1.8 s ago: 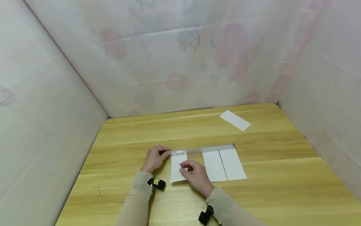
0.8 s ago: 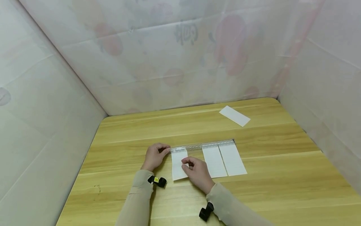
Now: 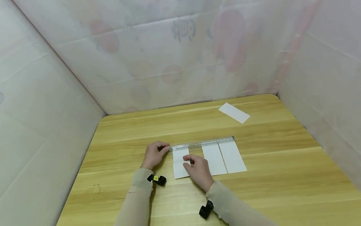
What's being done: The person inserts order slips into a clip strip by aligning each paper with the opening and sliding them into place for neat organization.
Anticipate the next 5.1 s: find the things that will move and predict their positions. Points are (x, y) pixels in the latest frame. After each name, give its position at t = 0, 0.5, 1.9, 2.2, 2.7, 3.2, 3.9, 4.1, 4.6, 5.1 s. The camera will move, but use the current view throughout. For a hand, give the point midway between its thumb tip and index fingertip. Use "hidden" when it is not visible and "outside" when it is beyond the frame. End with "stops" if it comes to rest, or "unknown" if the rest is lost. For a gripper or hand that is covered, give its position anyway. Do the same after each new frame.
left hand: (174, 147) (174, 147) (186, 147) stops

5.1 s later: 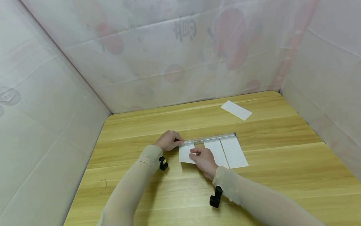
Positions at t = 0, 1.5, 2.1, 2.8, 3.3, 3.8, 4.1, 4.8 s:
white paper order slip: (187, 153) (193, 151) (195, 151) (195, 153) (197, 157) stops
right hand: (195, 154) (201, 153) (203, 153) (204, 151) (198, 170) (200, 172) stops

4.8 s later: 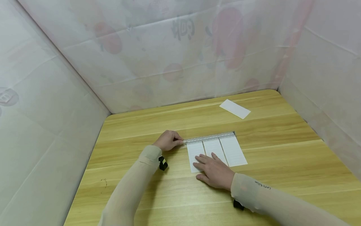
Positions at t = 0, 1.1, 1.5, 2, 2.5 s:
right hand: (200, 172) (200, 172) (203, 163) (237, 125) unknown

